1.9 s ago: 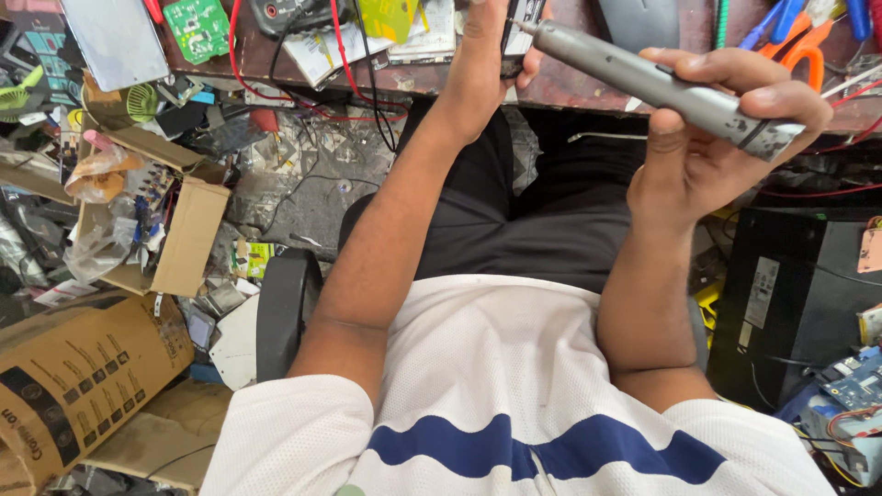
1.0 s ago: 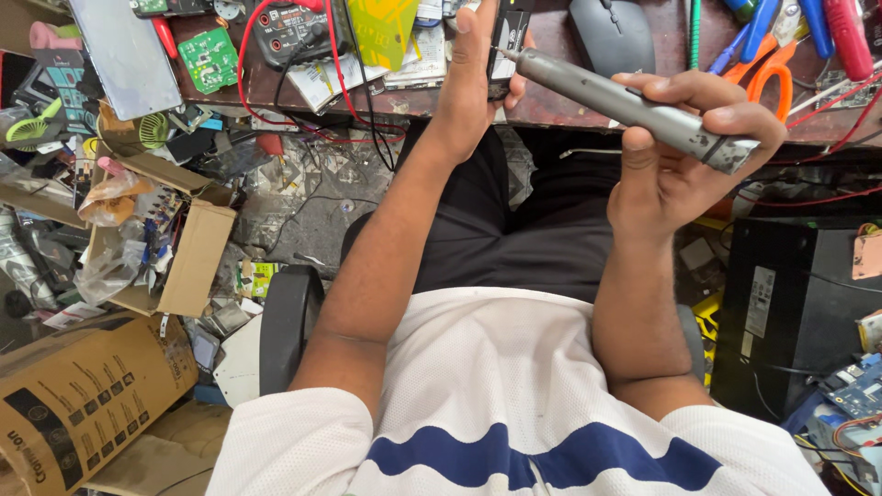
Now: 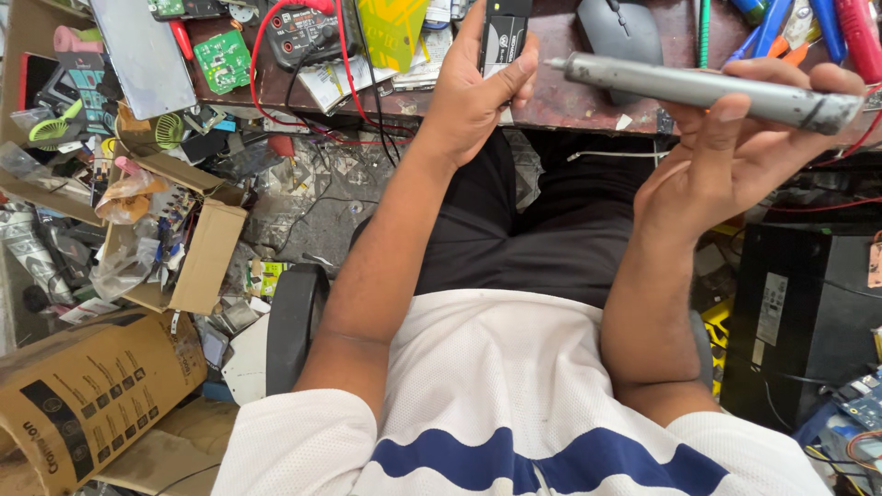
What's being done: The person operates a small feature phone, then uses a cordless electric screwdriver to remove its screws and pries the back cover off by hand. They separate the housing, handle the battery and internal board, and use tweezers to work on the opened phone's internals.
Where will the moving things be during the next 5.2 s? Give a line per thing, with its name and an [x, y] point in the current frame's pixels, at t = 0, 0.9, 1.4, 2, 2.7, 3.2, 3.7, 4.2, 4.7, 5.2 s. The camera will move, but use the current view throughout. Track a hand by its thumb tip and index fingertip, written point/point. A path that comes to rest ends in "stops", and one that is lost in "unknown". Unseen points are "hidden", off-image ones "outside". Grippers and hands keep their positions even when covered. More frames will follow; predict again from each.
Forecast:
small black feature phone: [503, 33] [524, 36] [523, 39] [521, 40] [525, 45] [522, 36] [646, 82] [653, 80] [584, 95] [558, 14]
silver cordless electric screwdriver: [706, 91] [667, 111] [662, 110] [664, 109] [723, 94] [739, 114] [684, 141] [687, 136] [629, 144] [699, 149]
left hand: [535, 62]/[524, 13] [548, 72]/[537, 2] [549, 69]/[544, 35] [545, 70]/[541, 47] [558, 66]/[545, 52] [553, 72]/[542, 12] [574, 92]/[599, 17] outside [575, 95]/[589, 82] [561, 36]/outside
right hand: [728, 107]/[824, 83] [659, 137]/[769, 103] [655, 138]/[763, 97] [656, 133]/[755, 100] [754, 122]/[808, 86] [797, 117]/[858, 85] [665, 86]/[683, 85] [682, 80]/[694, 73] [646, 75]/[635, 80] [778, 76]/[722, 106]

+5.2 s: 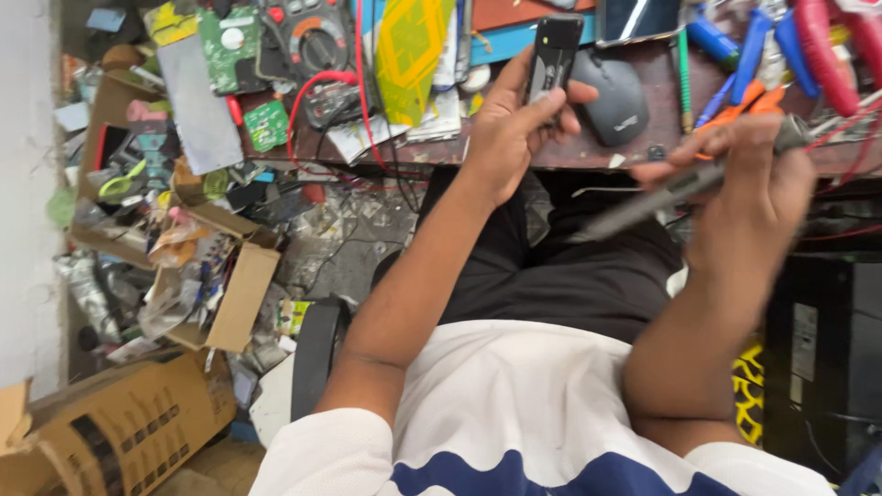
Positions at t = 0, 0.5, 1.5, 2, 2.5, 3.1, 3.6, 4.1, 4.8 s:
small black feature phone: [551, 72] [496, 69] [502, 78] [537, 82] [537, 84] [538, 81] [541, 78] [534, 77] [534, 79]
silver cordless electric screwdriver: [689, 182] [553, 137] [606, 152] [664, 173] [645, 168] [641, 171] [640, 172] [671, 170] [680, 175]
left hand: [555, 89]/[564, 51] [478, 40]/[534, 45] [473, 54]/[517, 66] [524, 54]/[536, 99] [524, 55]/[541, 98] [524, 57]/[548, 90] [525, 56]/[546, 81] [512, 52]/[551, 85] [553, 91]/[557, 81]
right hand: [751, 115]/[707, 143] [579, 121]/[595, 104] [626, 147]/[622, 141] [699, 201]/[742, 161] [657, 187]/[702, 157] [643, 183]/[692, 161] [645, 183]/[693, 165] [693, 188]/[730, 161] [703, 193]/[738, 166]

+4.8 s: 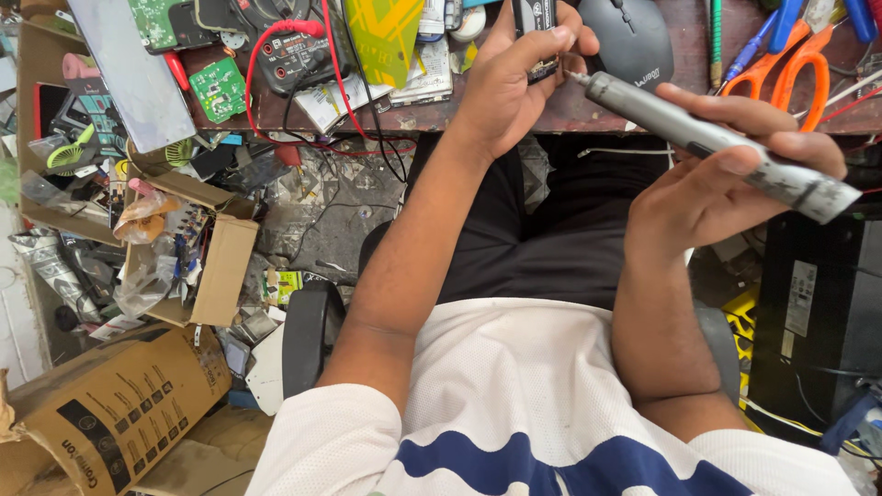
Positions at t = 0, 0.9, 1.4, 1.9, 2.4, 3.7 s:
silver cordless electric screwdriver: [711, 142] [695, 115] [695, 118] [698, 123] [715, 125] [707, 126]
left hand: [559, 37]/[564, 25] [554, 39]/[559, 17] [555, 36]/[559, 24] [553, 33]/[562, 4] [554, 31]/[564, 21] [562, 35]/[564, 26]
right hand: [740, 164]/[780, 130] [698, 113]/[751, 94] [704, 113]/[752, 98] [714, 120]/[761, 104] [743, 130]/[782, 101] [711, 124]/[767, 109]

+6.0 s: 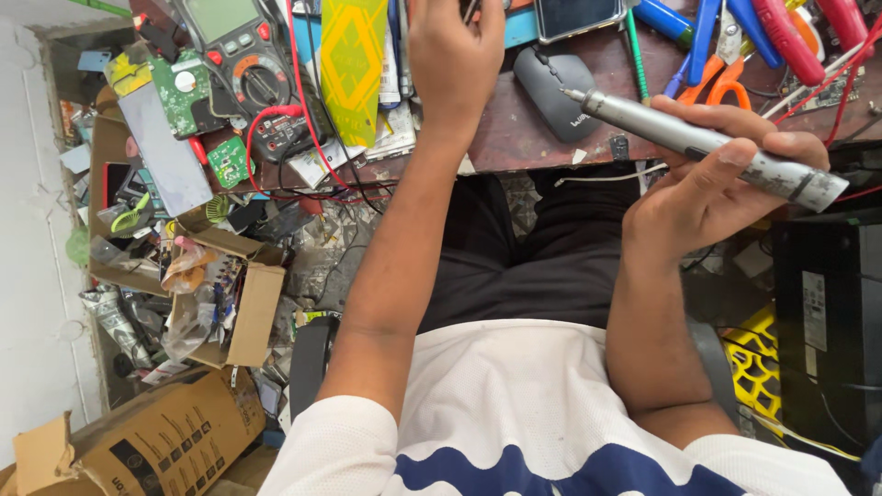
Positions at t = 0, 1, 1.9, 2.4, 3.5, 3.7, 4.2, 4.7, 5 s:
small black feature phone: [470, 10] [519, 102] [520, 101] [520, 102] [529, 111] stops
silver cordless electric screwdriver: [707, 145] [648, 150] [648, 151] [643, 155] [645, 163] [645, 163] [643, 166] stops
left hand: outside [535, 104]/[537, 78] [538, 107]/[540, 79] [539, 111]/[538, 78] [546, 117]/[554, 83] stops
right hand: [738, 157]/[772, 134] [654, 154]/[722, 151] [652, 157]/[719, 155] [643, 162]/[712, 156] [657, 188]/[723, 175] [656, 184]/[724, 173] [651, 183]/[716, 177] [652, 188]/[716, 182] [643, 192]/[711, 183]

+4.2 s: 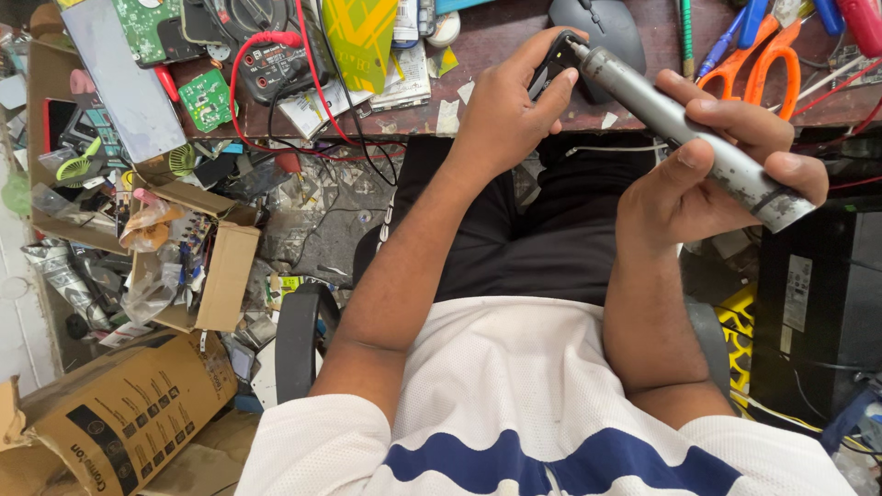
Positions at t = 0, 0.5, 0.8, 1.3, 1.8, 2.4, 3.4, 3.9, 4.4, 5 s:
small black feature phone: [551, 68] [553, 68] [552, 68] [548, 71] [476, 98] [469, 97] [480, 119] [475, 121] [504, 113] [465, 119]
silver cordless electric screwdriver: [689, 132] [691, 133] [686, 136] [712, 151] [609, 111] [515, 146] [553, 166] [552, 161] [574, 155] [536, 130]
left hand: [572, 76]/[581, 37] [573, 77]/[582, 37] [573, 77]/[581, 38] [564, 83]/[571, 39] [461, 57]/[494, 65] [450, 91]/[438, 67] [452, 94]/[456, 98] [447, 99]/[458, 113] [444, 118]/[457, 134] [432, 83]/[439, 96]
right hand: [698, 152]/[769, 149] [698, 157]/[769, 154] [689, 161]/[762, 156] [755, 152]/[810, 135] [576, 114]/[576, 107] [486, 143]/[500, 104] [498, 173]/[512, 127] [506, 159]/[504, 128] [525, 142]/[520, 112] [506, 141]/[512, 101]

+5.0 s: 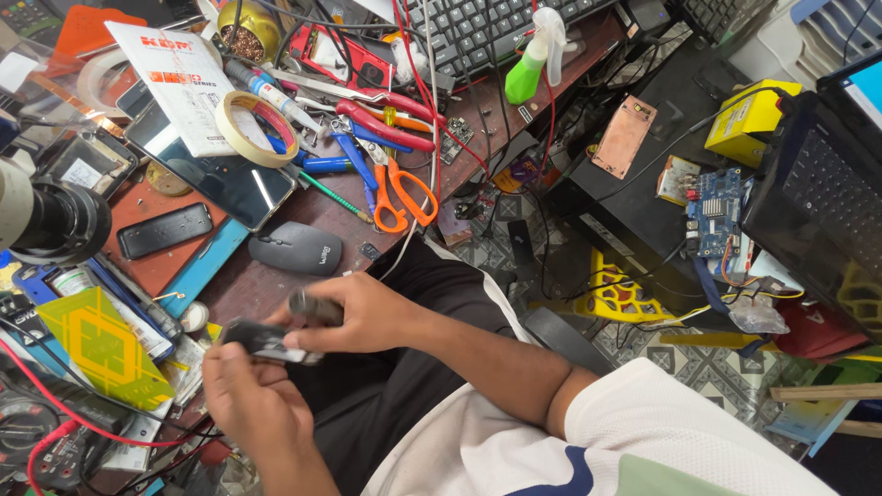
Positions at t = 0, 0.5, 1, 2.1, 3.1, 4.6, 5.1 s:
small black feature phone: [269, 344] [267, 336] [296, 312] [292, 313] [325, 297] [303, 304] [348, 307]
silver cordless electric screwdriver: [320, 311] [365, 273] [427, 310] [413, 333] [412, 263] [395, 269] [469, 370]
left hand: [228, 342]/[244, 342] [250, 325]/[238, 308] [302, 303]/[287, 280] [296, 305]/[277, 284] [288, 287]/[303, 275] [309, 282]/[299, 275] [364, 295]/[341, 280]
right hand: [301, 338]/[289, 309] [352, 302]/[355, 262] [439, 334]/[522, 287] [424, 364]/[491, 310] [381, 221]/[388, 220] [382, 284]/[396, 255] [567, 473]/[531, 387]

